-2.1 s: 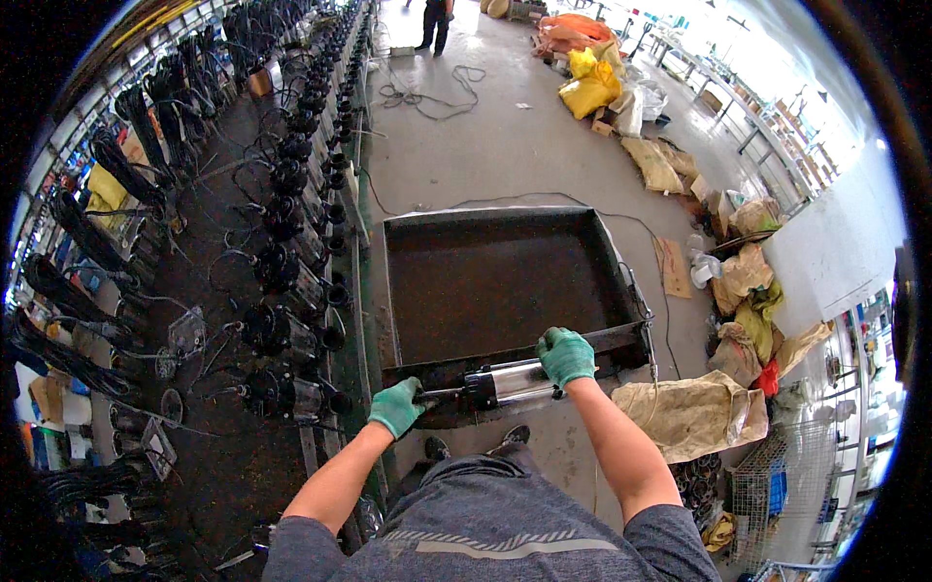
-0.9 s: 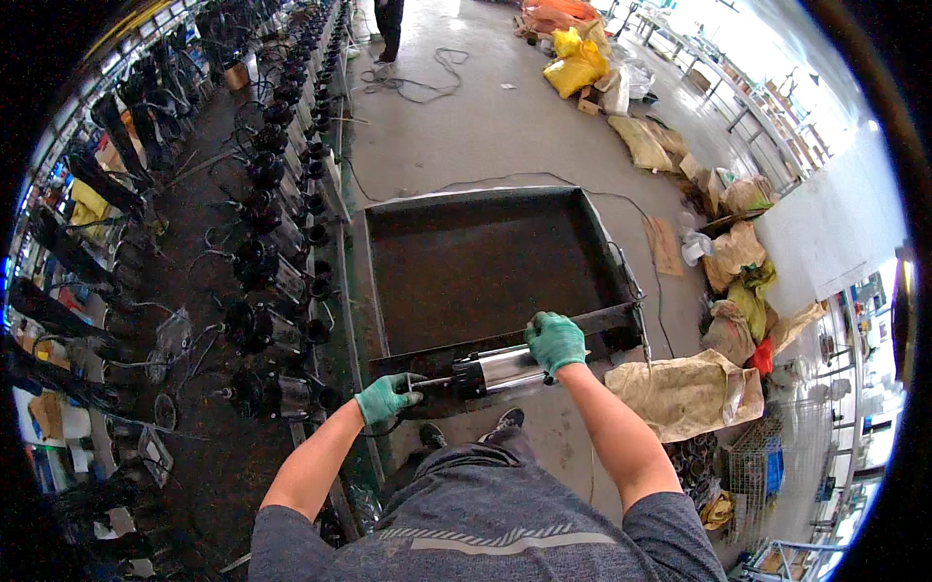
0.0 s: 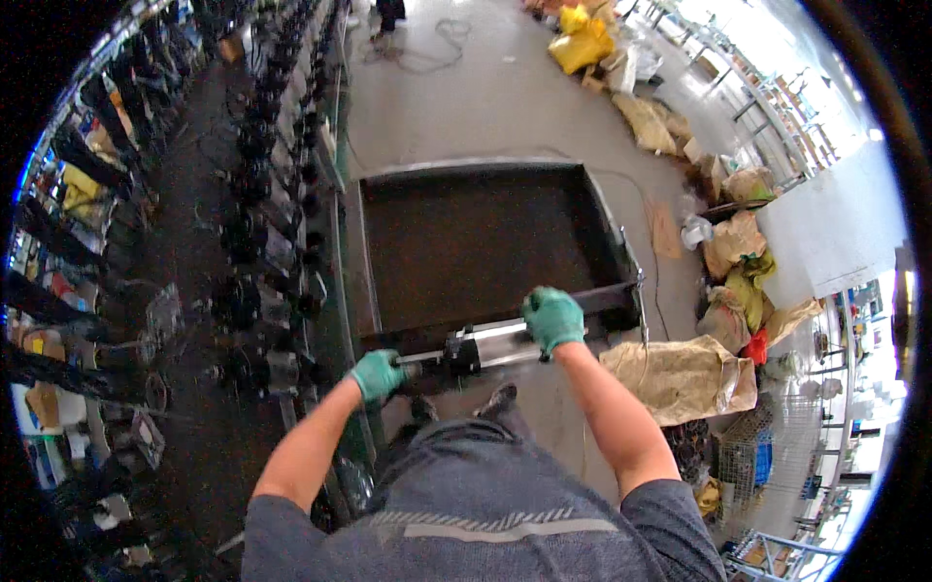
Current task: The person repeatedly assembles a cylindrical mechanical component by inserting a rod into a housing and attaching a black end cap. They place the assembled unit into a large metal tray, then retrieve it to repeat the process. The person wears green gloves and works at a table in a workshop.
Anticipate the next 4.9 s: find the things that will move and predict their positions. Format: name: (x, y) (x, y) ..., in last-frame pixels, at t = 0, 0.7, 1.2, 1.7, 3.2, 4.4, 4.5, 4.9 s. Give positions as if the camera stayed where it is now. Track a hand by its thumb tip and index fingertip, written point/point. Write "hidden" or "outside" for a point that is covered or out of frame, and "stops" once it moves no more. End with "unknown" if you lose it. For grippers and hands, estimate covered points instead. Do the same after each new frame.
metal air inflator with yellow hose: (642, 311) (642, 311) (642, 311) (634, 307) (386, 393) (403, 387) (442, 370) (626, 335)
left hand: (413, 364)/(405, 366) (411, 368)/(403, 344) (367, 379)/(352, 365) (411, 390)/(396, 373) (376, 347)/(385, 364) (354, 336)/(372, 346) (384, 317)/(402, 326) (603, 317)/(603, 311)
right hand: (531, 303)/(538, 305) (531, 305)/(540, 306) (592, 302)/(594, 295) (623, 320)/(619, 324) (536, 316)/(534, 311) (540, 334)/(537, 319) (557, 346)/(554, 328) (624, 369)/(628, 358)

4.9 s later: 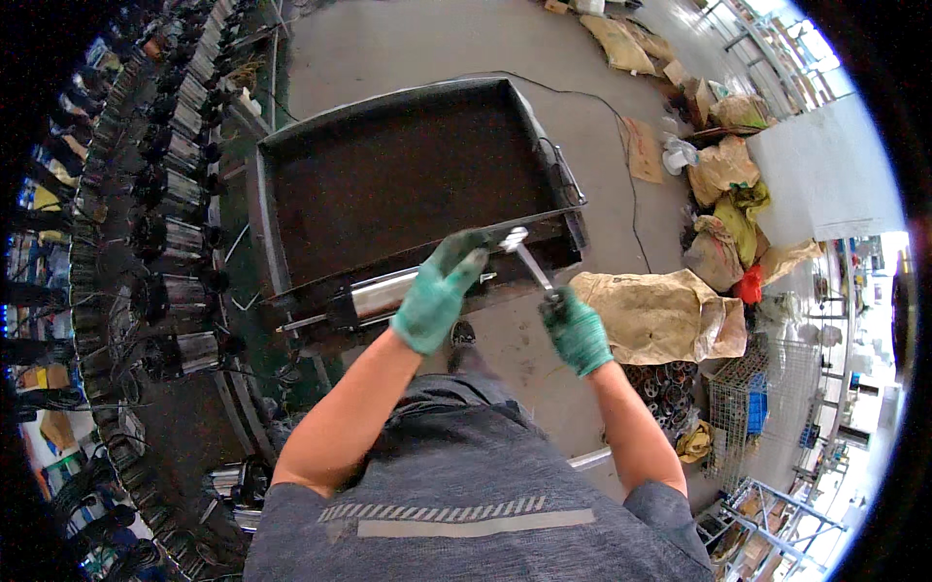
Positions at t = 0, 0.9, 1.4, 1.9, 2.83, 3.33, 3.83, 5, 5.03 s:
steel and black pump motor with cable: (382, 295) (382, 295) (393, 288) (425, 193) (387, 209) stops
steel T-handle rod with air valve: (301, 323) (301, 323) (308, 322) (345, 212) (330, 227) stops
metal air inflator with yellow hose: (536, 271) (576, 236) stops
left hand: (471, 255)/(482, 246) (303, 372)/(284, 365) (297, 404)/(287, 397) (302, 281)/(292, 276) (312, 261)/(308, 265) (308, 263)/(304, 269) stops
right hand: (545, 311)/(551, 297) (513, 263)/(515, 247) (444, 255)/(445, 252) (468, 174)/(471, 162) (427, 193)/(426, 177) (526, 188)/(529, 183) (518, 187)/(528, 194) stops

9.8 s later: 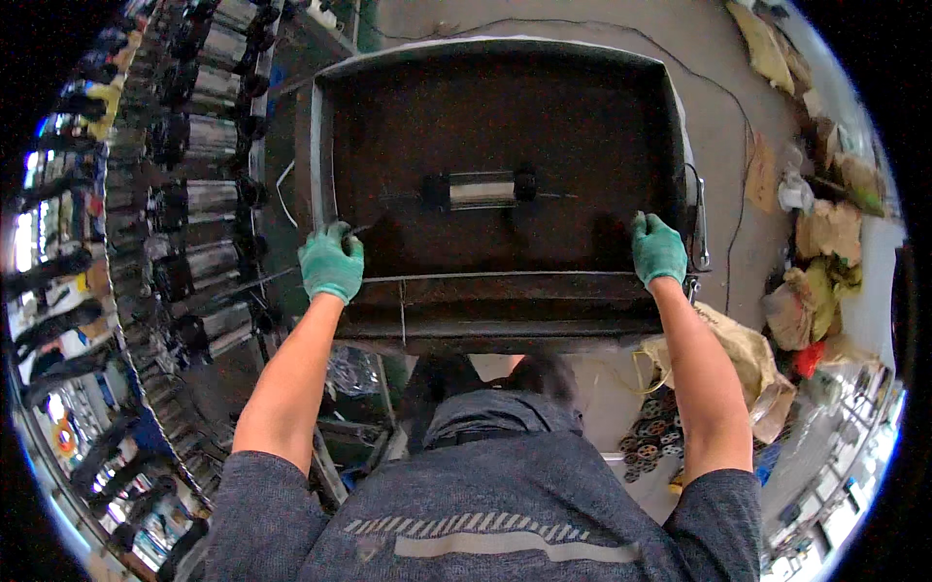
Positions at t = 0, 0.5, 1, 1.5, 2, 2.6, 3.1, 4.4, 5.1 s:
steel and black pump motor with cable: (481, 189) (492, 189) (505, 201) (494, 215) (487, 222) (483, 221) (435, 283) (472, 346) (456, 342)
steel T-handle rod with air valve: (399, 198) (399, 198) (399, 198) (399, 198) (399, 198) (399, 198) (399, 198) (399, 198) (390, 295)
steel T-handle rod with brass tip: (556, 195) (554, 195) (543, 211) (531, 229) (523, 234) (520, 237) (519, 337) (570, 349) hidden
left hand: (351, 238)/(343, 228) (483, 188)/(476, 179) (513, 183)/(499, 180) (478, 204)/(464, 201) (468, 210)/(451, 208) (447, 204)/(435, 207) (386, 307)/(343, 317) (490, 346)/(467, 329) (356, 293)/(363, 294)
right hand: (639, 214)/(644, 225) (637, 210)/(636, 222) (636, 210)/(632, 219) (636, 209)/(633, 221) (636, 208)/(633, 220) (640, 207)/(635, 218) (638, 205)/(638, 213) (638, 201)/(641, 203) (524, 306)/(509, 291)

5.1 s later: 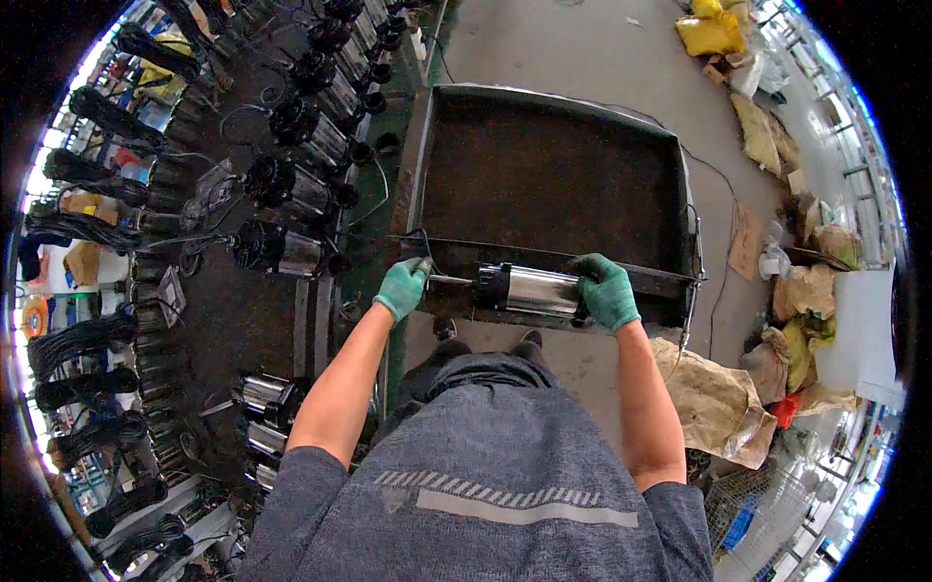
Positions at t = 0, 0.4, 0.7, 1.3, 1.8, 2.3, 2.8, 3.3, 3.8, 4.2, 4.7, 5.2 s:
steel T-handle rod with air valve: (447, 279) (437, 285) (445, 283) (435, 285) (436, 285) (436, 288) (437, 286) (437, 284) (438, 286) (396, 272) (403, 251) hidden
left hand: (430, 261)/(428, 269) (427, 287)/(423, 265) (428, 290)/(434, 271) (429, 271)/(421, 266) (419, 286)/(423, 275) (425, 299)/(424, 274) (420, 267)/(422, 265) (416, 268)/(422, 271) (420, 270)/(426, 288) (374, 259)/(384, 278) (387, 233)/(375, 237) (393, 240)/(399, 227)

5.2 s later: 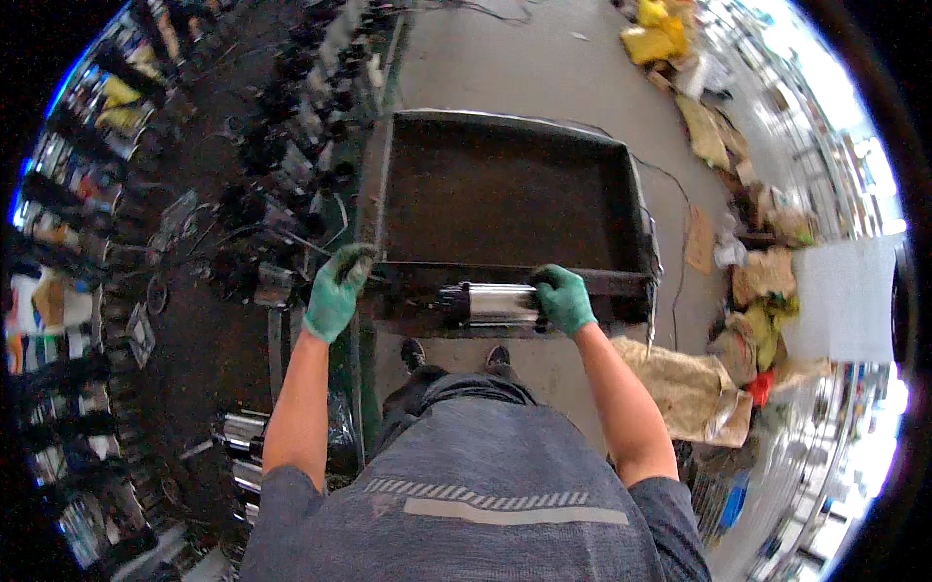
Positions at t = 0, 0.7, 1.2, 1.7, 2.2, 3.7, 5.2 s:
steel and black pump motor with cable: (499, 304) (498, 302) (494, 302) (493, 302) (491, 301) (580, 316) (594, 295)
steel T-handle rod with brass tip: hidden (558, 308) (556, 306) (561, 309) (553, 307) (638, 296) hidden
left hand: (368, 263)/(372, 250) (455, 326)/(441, 282) (453, 326)/(440, 284) (452, 328)/(437, 285) (448, 328)/(434, 285) (356, 299)/(379, 273) (523, 318)/(530, 299)
right hand: (541, 284)/(535, 275) (572, 293)/(559, 316) (556, 316)/(558, 304) (568, 299)/(556, 292) (557, 327)/(553, 319) (643, 303)/(646, 298) (596, 298)/(597, 289)

